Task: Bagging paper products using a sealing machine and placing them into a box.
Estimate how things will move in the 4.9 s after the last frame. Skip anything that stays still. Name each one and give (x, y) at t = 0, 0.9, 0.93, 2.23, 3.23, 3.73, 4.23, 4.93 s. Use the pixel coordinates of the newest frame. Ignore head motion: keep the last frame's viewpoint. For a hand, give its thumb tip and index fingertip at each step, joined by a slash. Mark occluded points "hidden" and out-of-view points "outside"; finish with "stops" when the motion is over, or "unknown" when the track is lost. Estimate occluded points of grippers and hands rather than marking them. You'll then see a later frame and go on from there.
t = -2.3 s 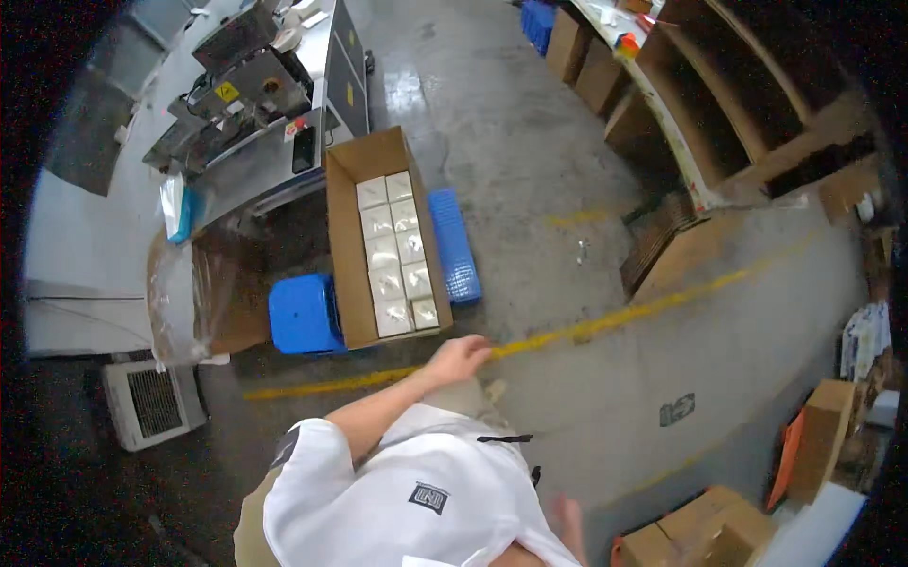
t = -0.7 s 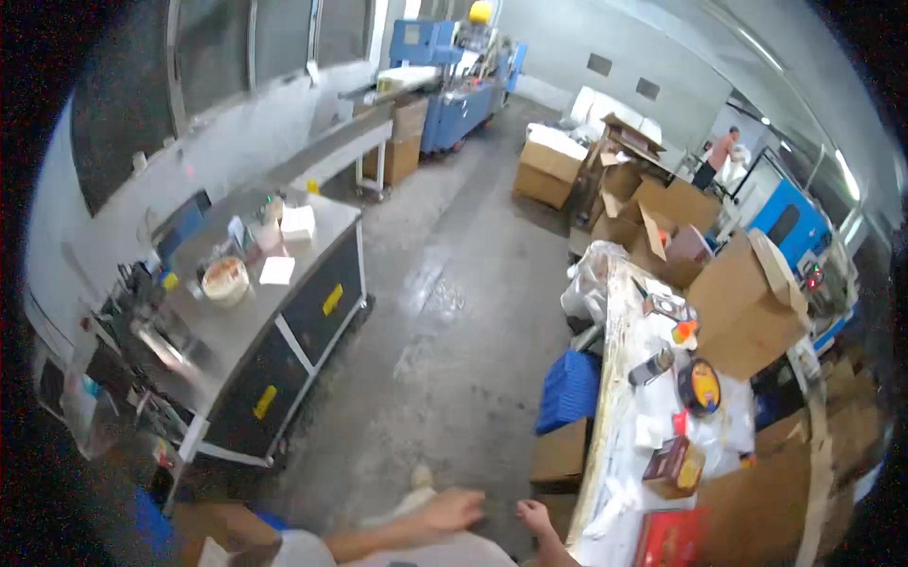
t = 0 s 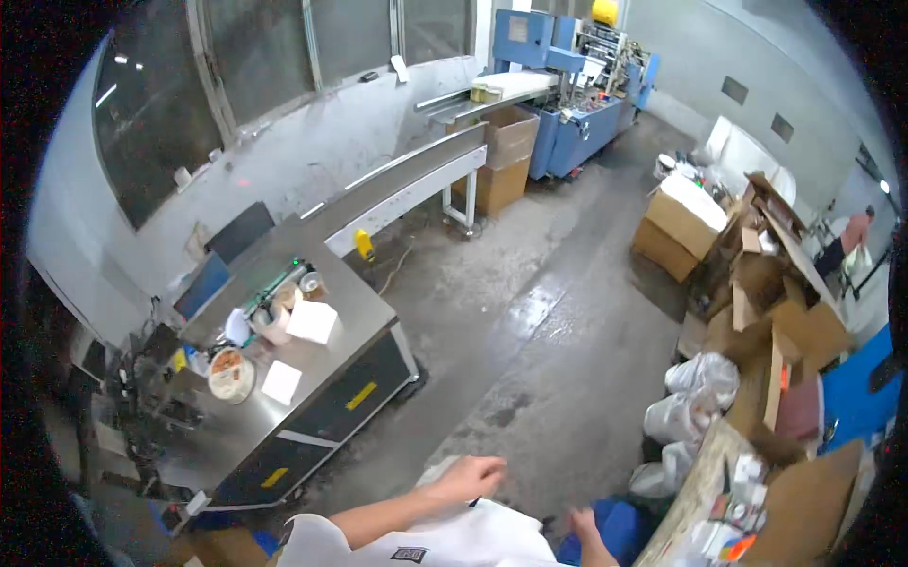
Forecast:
tape-wrapped cylindrical weight: (494, 95) (494, 95) (494, 95) (510, 110) (551, 101) (536, 109) (538, 107) (548, 102)
stack of white paper napkins: hidden hidden hidden hidden (517, 94) (485, 116) (475, 109) (471, 107)
left hand: (516, 475)/(519, 464) (568, 182)/(564, 185) (567, 176)/(562, 178) (488, 95)/(480, 104) (523, 89)/(509, 90) (487, 108)/(478, 111) (472, 96)/(465, 99) (524, 92)/(514, 94)
right hand: (581, 516)/(582, 521) (616, 314)/(615, 319) (616, 305)/(615, 309) (517, 98)/(506, 90) (553, 78)/(545, 85) (535, 82)/(526, 95) (537, 81)/(529, 93) (550, 80)/(540, 89)

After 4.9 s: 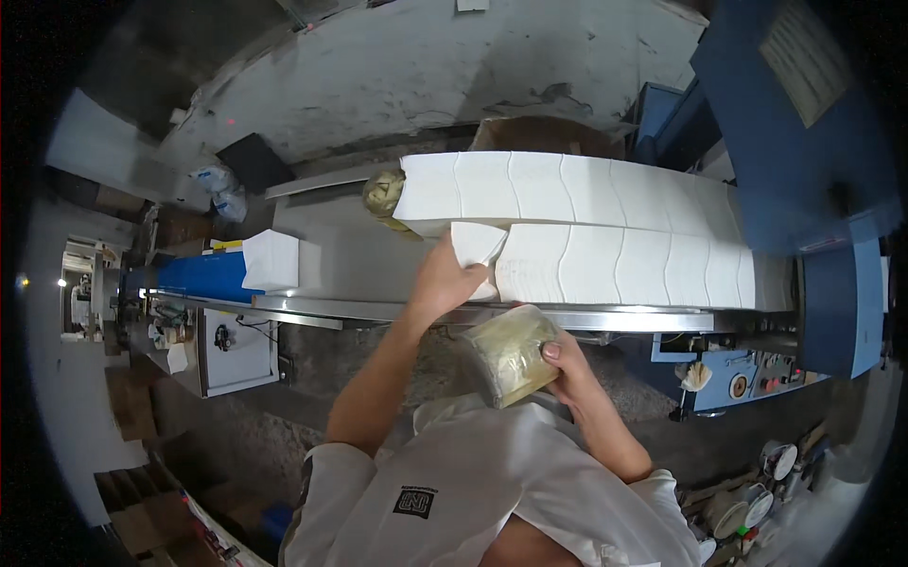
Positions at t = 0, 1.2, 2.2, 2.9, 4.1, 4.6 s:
tape-wrapped cylindrical weight: (508, 356) (511, 348) (515, 336) (560, 342) (562, 341) (598, 344)
stack of white paper napkins: (478, 255) (293, 266) stops
stack of white paper napkins: (535, 264) (535, 264) (389, 265) (337, 268) stops
stack of white paper napkins: (592, 265) (592, 265) (592, 265) (592, 265) (421, 268) (392, 267)
left hand: (478, 266)/(459, 236) (479, 268)/(460, 256) (366, 266)/(368, 244) (519, 266)/(496, 249) (500, 294)/(505, 274) (560, 276)/(537, 263)
right hand: (545, 349)/(521, 312) (559, 337)/(527, 307) (586, 323)/(558, 294) (600, 330)/(566, 311) (638, 321)/(614, 295) (640, 331)/(608, 311)

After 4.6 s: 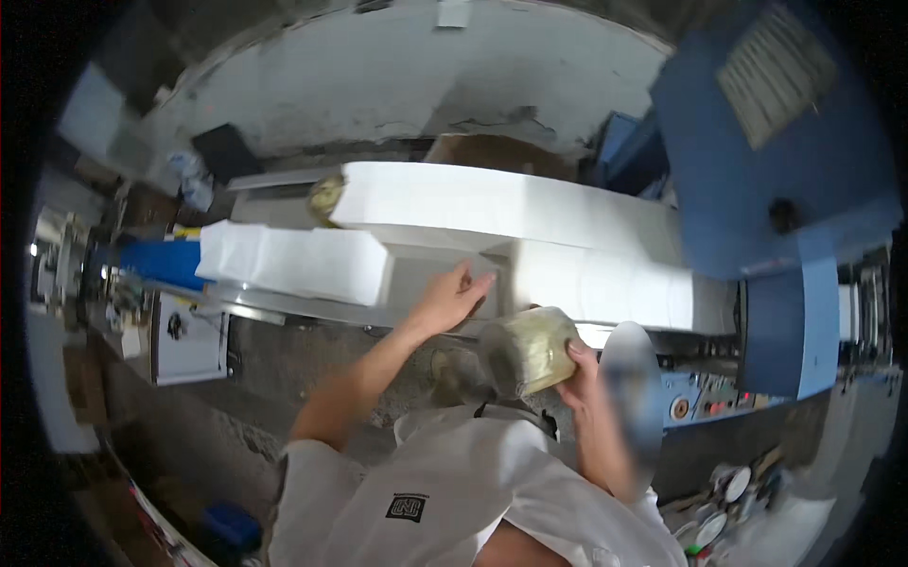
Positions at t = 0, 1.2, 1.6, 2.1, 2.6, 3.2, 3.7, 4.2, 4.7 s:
tape-wrapped cylindrical weight: (528, 353) (570, 349) (566, 354) (608, 374) (582, 336) (572, 294) stops
stack of white paper napkins: (548, 278) (427, 273) (397, 265) stops
stack of white paper napkins: (610, 288) (610, 288) (610, 288) (623, 285) (525, 277) (431, 322) (451, 396) (327, 435) (131, 376)
left hand: (499, 286)/(480, 273) (499, 302)/(507, 284) (516, 312)/(501, 309) (602, 298)/(564, 256) (455, 296)/(441, 255) (408, 350)/(420, 304) (434, 371)/(462, 352) (361, 423)/(368, 391) (199, 378)/(203, 358)
right hand: (574, 344)/(545, 324) (615, 337)/(582, 312) (612, 344)/(582, 322) (654, 367)/(617, 340) (613, 346)/(607, 298) (571, 313)/(606, 270) (545, 376)/(515, 362) (389, 427)/(420, 379) (215, 359)/(230, 333)

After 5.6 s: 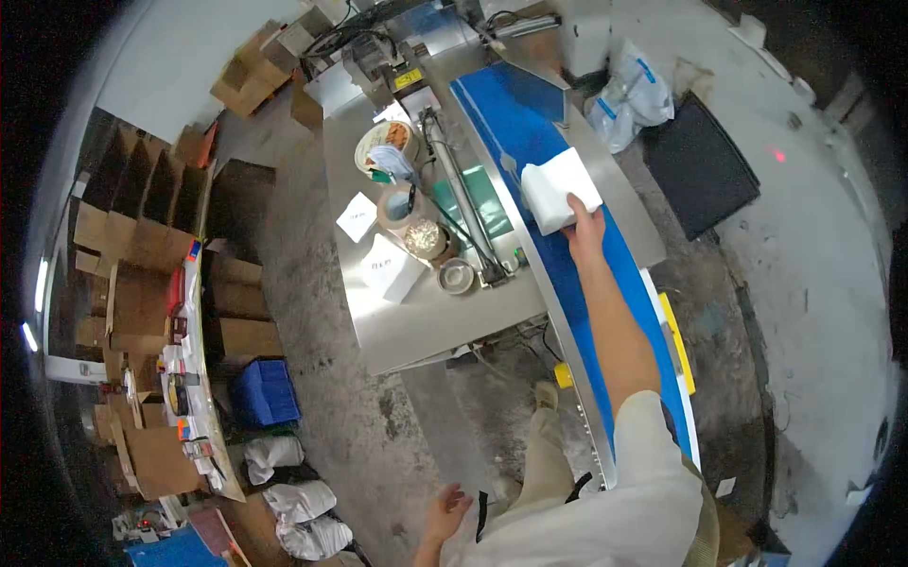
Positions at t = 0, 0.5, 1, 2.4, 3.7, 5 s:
stack of white paper napkins: hidden hidden hidden outside (521, 104) (491, 84)
stack of white paper napkins: (560, 190) (472, 143) (472, 143) hidden hidden hidden
left hand: (473, 499)/(465, 489) (476, 488)/(466, 474) (537, 532)/(543, 519) outside/(682, 555) (446, 363)/(422, 331) (492, 402)/(483, 378)
right hand: (575, 197)/(586, 192) (610, 238)/(606, 236) (638, 557)/(638, 543) outside (535, 108)/(547, 109) (678, 423)/(678, 412)

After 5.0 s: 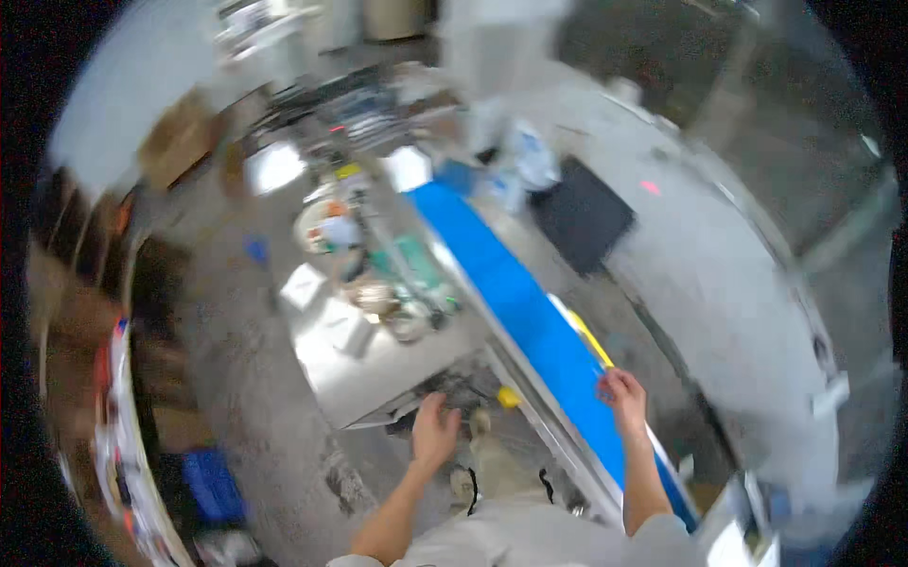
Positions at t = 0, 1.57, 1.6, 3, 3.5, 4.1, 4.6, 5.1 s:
stack of white paper napkins: hidden (654, 500) (643, 498) (422, 199) stops
stack of white paper napkins: (718, 542) (718, 542) (718, 542) (718, 542) (718, 542) (718, 542) (691, 518) (641, 499)
stack of white paper napkins: (726, 557) (726, 557) (726, 557) (726, 557) (726, 557) (726, 557) (710, 539) (744, 547)
stack of white paper napkins: outside outside outside outside outside outside (724, 556) (757, 555)
left hand: (462, 414)/(447, 398) (652, 509)/(655, 488) (641, 508)/(644, 486) (431, 448)/(421, 448) (483, 464)/(476, 451) (673, 518)/(663, 505) (701, 525)/(691, 519) (648, 509)/(648, 486)
right hand: (615, 377)/(612, 372) (711, 502)/(691, 485) (702, 496)/(676, 474) (455, 206)/(458, 210) (601, 384)/(592, 384) outside (741, 563)/(729, 562) (696, 504)/(682, 477)

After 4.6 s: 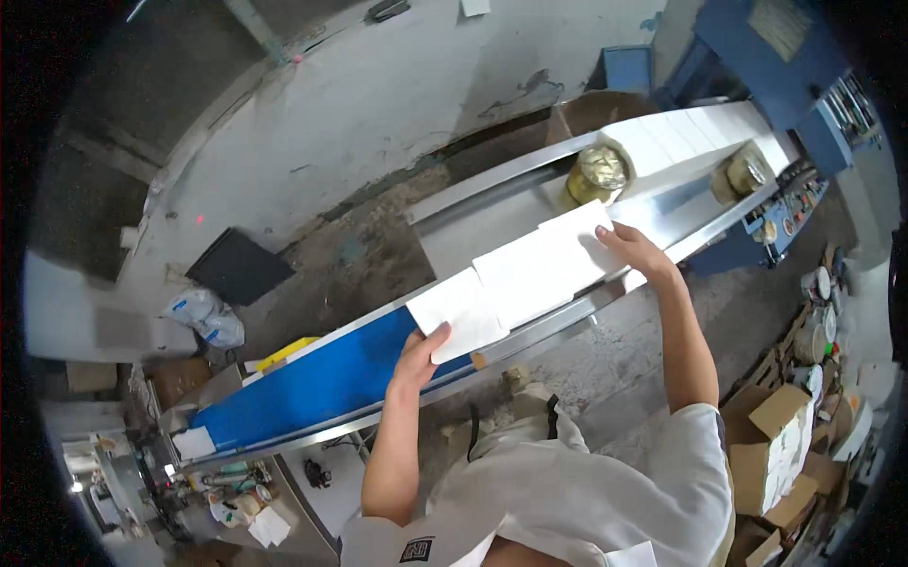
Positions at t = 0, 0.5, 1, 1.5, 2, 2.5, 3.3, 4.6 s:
stack of white paper napkins: (457, 315) (300, 458) (216, 461) (212, 444) stops
stack of white paper napkins: (521, 278) (424, 348) (424, 348) (424, 348) (424, 348) (424, 348) (388, 344) (214, 446)
stack of white paper napkins: (582, 244) (472, 314) (472, 314) (472, 314) (472, 314) (472, 314) (472, 314) hidden
left hand: (450, 325)/(455, 318) (330, 446)/(329, 419) (297, 509)/(300, 503) (332, 511)/(337, 511) (334, 504)/(340, 502) (356, 441)/(358, 429) (414, 353)/(413, 336) (325, 498)/(333, 496)
right hand: (602, 230)/(605, 232) (333, 399)/(339, 368) (228, 438)/(228, 424) (216, 435)/(222, 423) (239, 408)/(244, 409) (389, 338)/(393, 318) (487, 278)/(502, 229) (240, 427)/(244, 412)

